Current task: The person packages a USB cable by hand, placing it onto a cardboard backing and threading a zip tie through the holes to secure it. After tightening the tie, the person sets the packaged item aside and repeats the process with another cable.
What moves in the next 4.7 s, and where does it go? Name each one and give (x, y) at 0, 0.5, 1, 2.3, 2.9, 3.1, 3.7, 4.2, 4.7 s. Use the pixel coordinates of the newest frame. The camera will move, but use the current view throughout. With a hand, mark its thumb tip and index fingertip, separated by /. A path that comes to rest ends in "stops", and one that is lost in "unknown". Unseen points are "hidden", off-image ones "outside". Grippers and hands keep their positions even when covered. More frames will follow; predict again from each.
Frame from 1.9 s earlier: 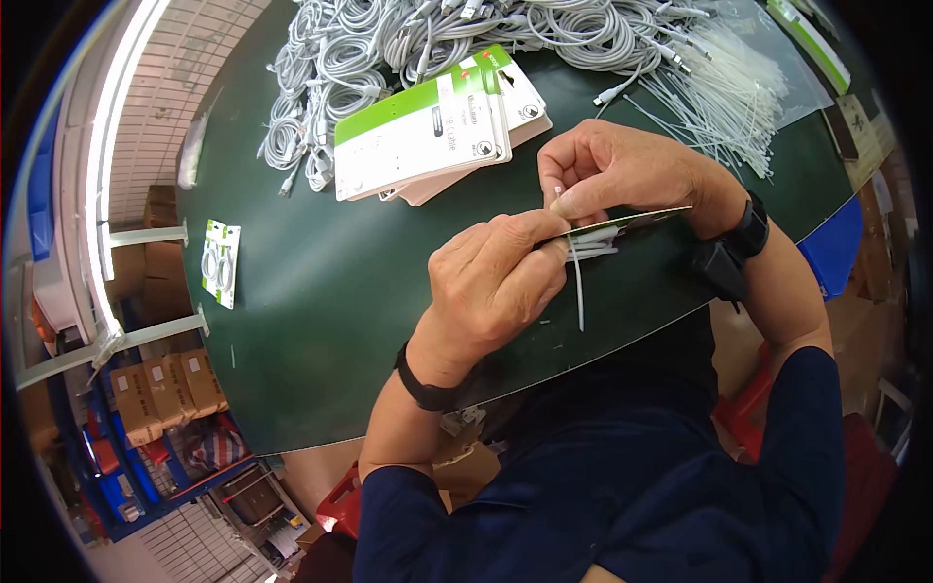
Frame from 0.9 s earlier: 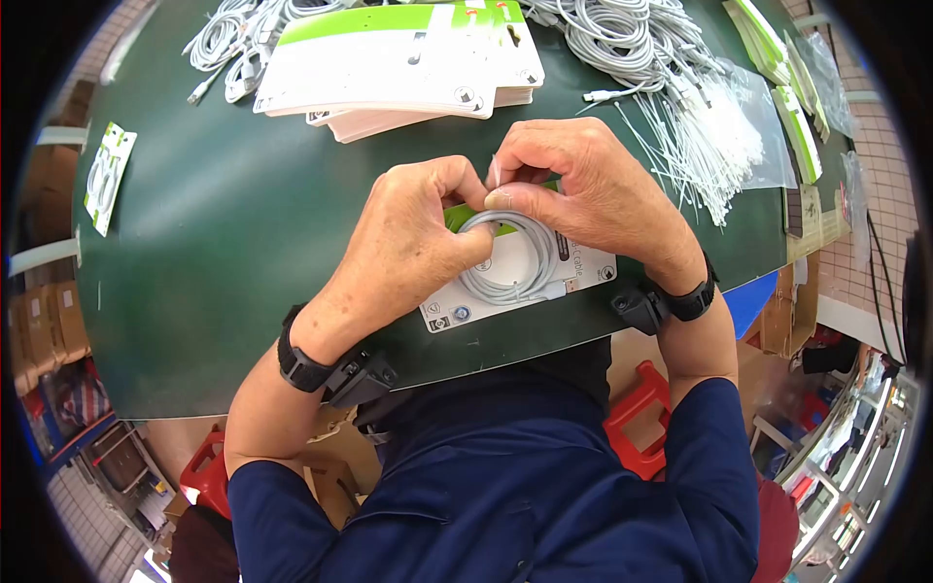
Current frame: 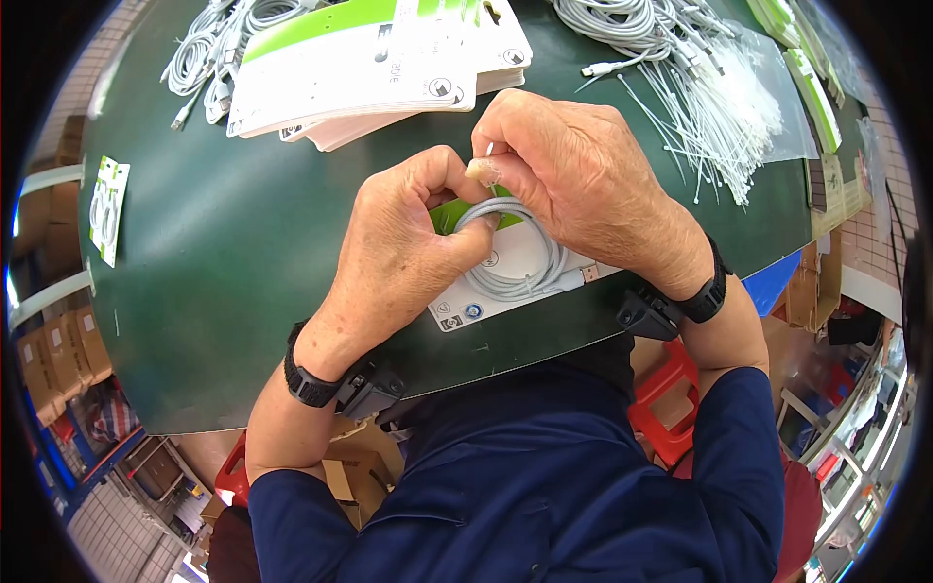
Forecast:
green and white backing card: (518, 262) (511, 264) (496, 251) (482, 243) (483, 250) (482, 253) (540, 242) (538, 232) (560, 249)
coiled white USB cable: (509, 251) (508, 248) (493, 240) (481, 238) (475, 244) (478, 245) (497, 257) (498, 248) (500, 268)
white zip tie: (490, 163) (487, 186) (532, 242) (487, 211) (486, 208) (480, 201) (480, 212) (479, 205) (504, 169)
left hand: (482, 223)/(473, 208) (470, 222)/(466, 204) (456, 213)/(479, 179) (446, 213)/(468, 184) (447, 216)/(469, 186) (457, 210)/(472, 188) (436, 232)/(474, 193) (438, 229)/(471, 189) (467, 263)/(516, 205)
right hand: (473, 174)/(491, 152) (484, 188)/(473, 171) (522, 229)/(485, 215) (518, 211)/(522, 217) (509, 217)/(509, 223) (502, 240)/(508, 235) (557, 96)/(550, 80) (545, 255)/(495, 170) (521, 165)/(524, 157)

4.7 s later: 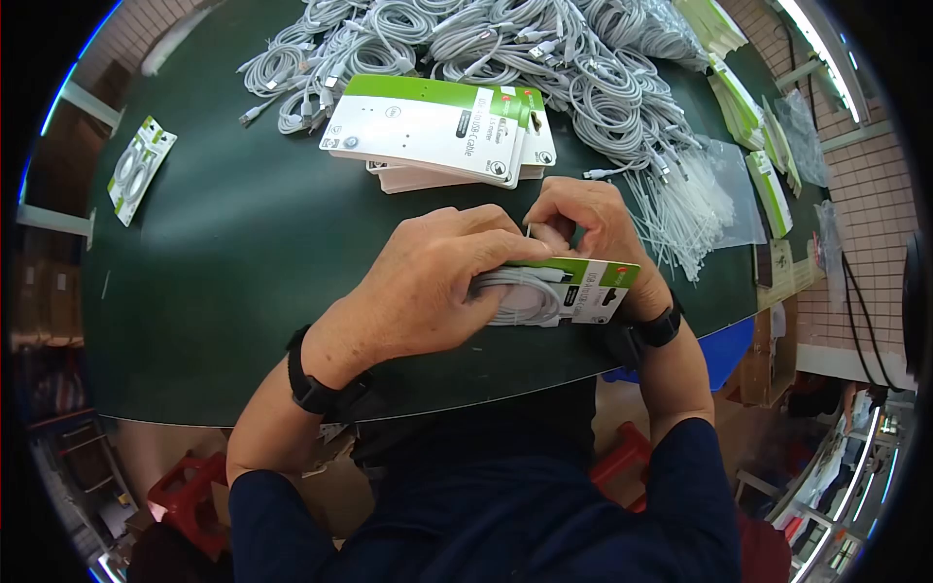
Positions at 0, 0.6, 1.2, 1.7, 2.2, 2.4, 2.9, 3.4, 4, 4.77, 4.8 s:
green and white backing card: (561, 290) (567, 283) (503, 210) (500, 219) (499, 227) (498, 228) (515, 205) (505, 211) (508, 192) (510, 240) (513, 248)
coiled white USB cable: (522, 296) (534, 293) (496, 230) (492, 235) (490, 247) (490, 253) (505, 233) (499, 241) (505, 229) (495, 253) (498, 258)
white zip tie: (528, 233) (510, 241) hidden hidden hidden hidden hidden hidden hidden hidden hidden
left hand: (496, 292)/(541, 252) (495, 285)/(534, 267) (471, 217)/(467, 167) (471, 221)/(464, 165) (479, 226)/(471, 171) (481, 224)/(474, 172) (482, 212)/(508, 172) (483, 219)/(506, 177) (494, 210)/(502, 164) (494, 229)/(488, 200) (497, 233)/(492, 204)
right hand: (538, 233)/(543, 226) (529, 242)/(529, 237) (528, 218)/(540, 172) (512, 217)/(506, 188) (514, 226)/(512, 208) (513, 235)/(517, 226) (529, 222)/(546, 197) (520, 216)/(524, 198) (537, 209)/(536, 186) (547, 189)/(567, 152) (554, 183)/(574, 145)

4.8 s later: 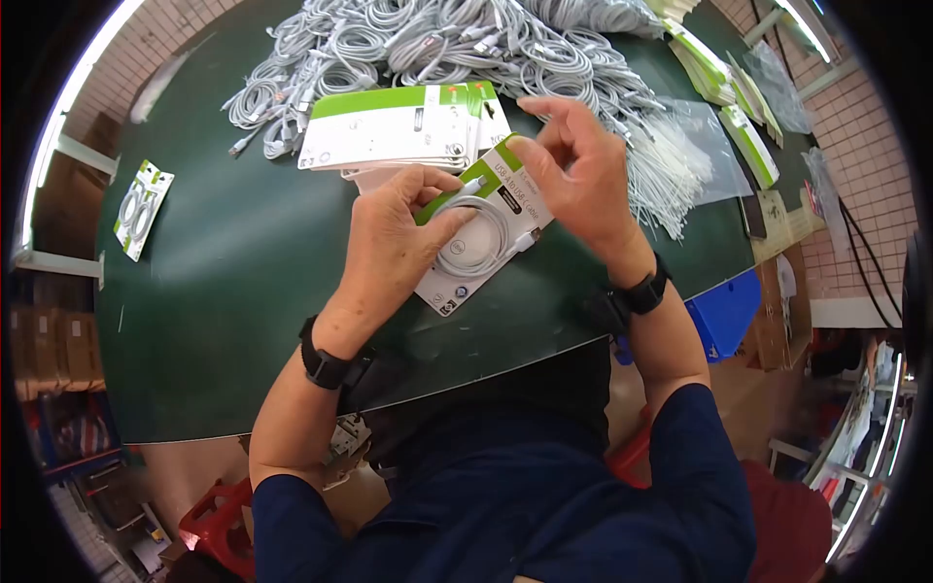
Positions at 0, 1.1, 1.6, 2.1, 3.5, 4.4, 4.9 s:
green and white backing card: (481, 226) (477, 198) (477, 204) (483, 202) (458, 176) (526, 240) (478, 251)
coiled white USB cable: (468, 238) (479, 201) (478, 208) (482, 210) (466, 190) hidden hidden
white zip tie: hidden hidden hidden hidden hidden (531, 180) (484, 185)
white zip tie: hidden hidden hidden hidden hidden (570, 158) (514, 203)
left hand: (463, 214)/(455, 190) (456, 200)/(425, 170) (458, 201)/(442, 176) (449, 195)/(442, 172) (434, 181)/(434, 148) (516, 270)/(515, 243) (474, 282)/(477, 250)
right hand: (503, 158)/(517, 121) (516, 185)/(485, 126) (484, 190)/(473, 161) (484, 190)/(484, 168) (573, 163)/(581, 137) (586, 166)/(583, 164) (527, 202)/(521, 199)

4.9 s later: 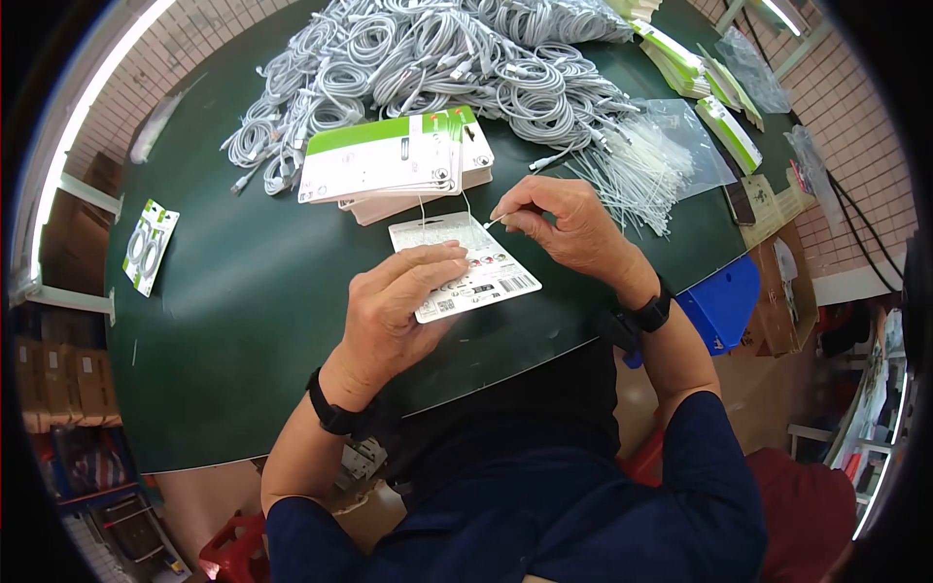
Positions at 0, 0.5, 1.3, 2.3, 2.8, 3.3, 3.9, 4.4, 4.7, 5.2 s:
white zip tie: (466, 204) (469, 214) (478, 213) (478, 213) (478, 211) (477, 210) (479, 213) (482, 215) (486, 215) (495, 231)
white zip tie: (499, 219) (515, 230) (548, 299) (543, 253) (541, 247) (536, 248) (531, 267) (521, 284) (533, 290) (532, 293)
left hand: (466, 294)/(465, 264) (462, 301)/(452, 280) (469, 296)/(451, 282) (468, 296)/(452, 285) (464, 295)/(449, 284) (464, 295)/(452, 285) (471, 297)/(453, 282) (474, 299)/(457, 286) (476, 301)/(460, 287) (476, 311)/(467, 294)
right hand: (511, 216)/(504, 214) (513, 243)/(513, 232) (511, 299)/(521, 288) (518, 262)/(514, 255) (514, 258)/(512, 253) (516, 258)/(514, 253) (503, 275)/(502, 268) (500, 288)/(506, 280) (505, 298)/(512, 289) (512, 299)/(515, 292)

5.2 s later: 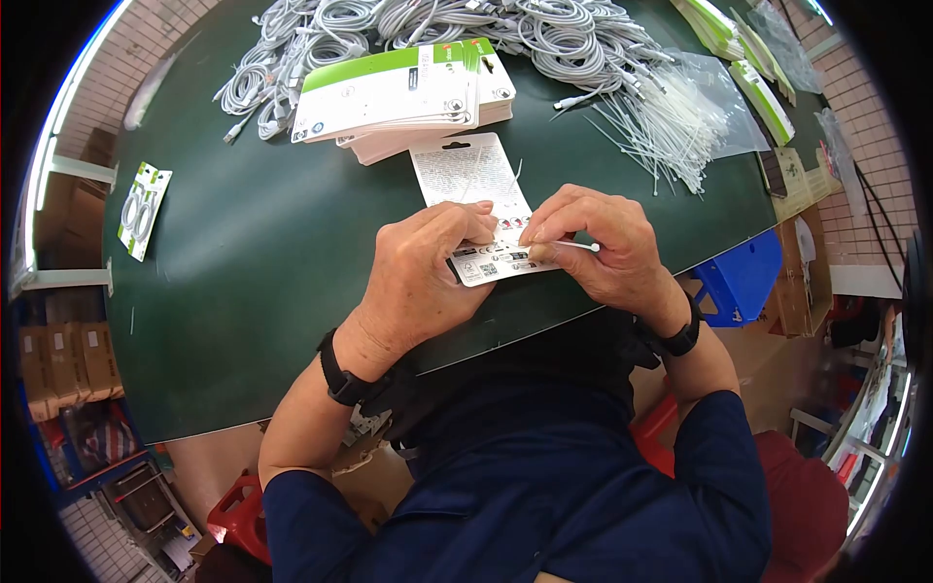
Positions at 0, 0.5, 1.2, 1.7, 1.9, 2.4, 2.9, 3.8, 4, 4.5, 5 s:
green and white backing card: (478, 204) (475, 197) (474, 195) (478, 199) (478, 199) (478, 200) (475, 201) (564, 213) (542, 221) (526, 239) (520, 231)
coiled white USB cable: hidden hidden hidden hidden hidden hidden hidden (553, 240) (537, 244) (526, 238) (522, 230)
white zip tie: (518, 171) (520, 171) (517, 167) (520, 170) (522, 168) (523, 166) (522, 166) hidden hidden (573, 252) (567, 242)
white zip tie: (560, 243) (549, 256) (551, 258) (558, 255) (558, 262) (554, 263) (546, 260) (578, 138) (572, 105) (540, 109) (524, 225)
left hand: (494, 260)/(483, 241) (497, 249)/(480, 237) (494, 244)/(476, 241) (495, 245)/(466, 235) (502, 242)/(467, 231) (501, 243)/(467, 233) (492, 240)/(464, 233) (539, 211)/(529, 201) (518, 152)/(530, 152) (488, 152)/(518, 152) (482, 149)/(509, 148)
right hand: (536, 249)/(540, 241) (522, 255)/(524, 247) (523, 253)/(531, 245) (521, 253)/(532, 242) (522, 256)/(531, 247) (523, 254)/(528, 247) (519, 250)/(522, 245) (559, 193)/(553, 184) (562, 158)/(546, 153) (539, 149)/(528, 154) (569, 102)/(560, 91)

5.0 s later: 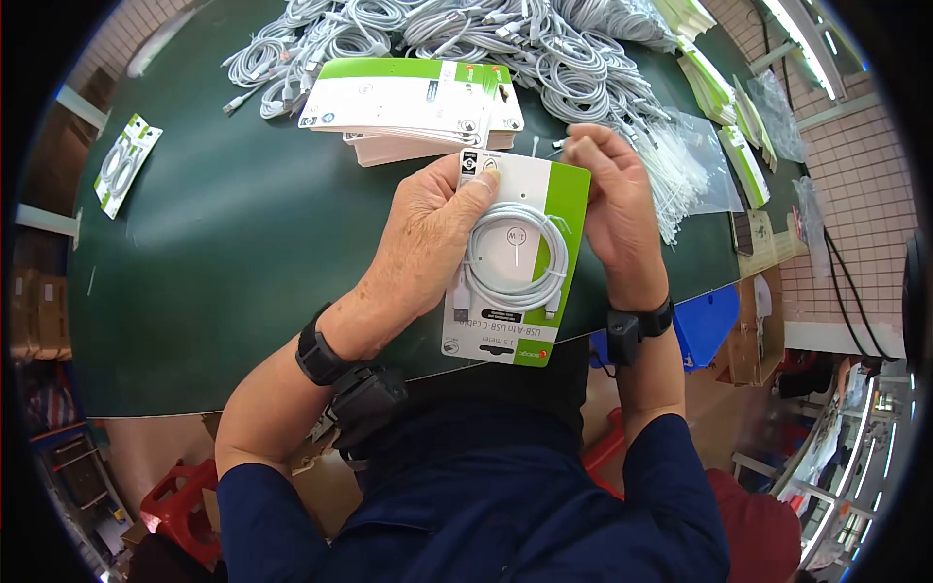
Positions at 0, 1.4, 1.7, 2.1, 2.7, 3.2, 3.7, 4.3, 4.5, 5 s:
green and white backing card: (513, 258) (499, 186) (497, 188) (496, 187) (505, 197) (510, 201) (519, 216) stops
coiled white USB cable: (515, 257) (501, 192) (502, 194) (503, 191) (508, 199) (510, 204) (519, 224) stops
white zip tie: (518, 252) (516, 196) (514, 199) (513, 201) (513, 211) (516, 254) (559, 154) (540, 189) stops
left hand: (493, 174)/(515, 177) (489, 167)/(498, 134) (486, 166)/(489, 131) (486, 168)/(489, 134) (490, 174)/(493, 144) (496, 184)/(500, 153) (505, 198)/(512, 163) stops
right hand: (578, 145)/(570, 133) (526, 222)/(532, 218) (507, 241)/(528, 236) (503, 250)/(525, 246) (505, 267)/(527, 258) (500, 250)/(519, 239) (544, 180)/(554, 165) (549, 225)/(543, 202) (555, 216)/(552, 199) (554, 212)/(553, 196)

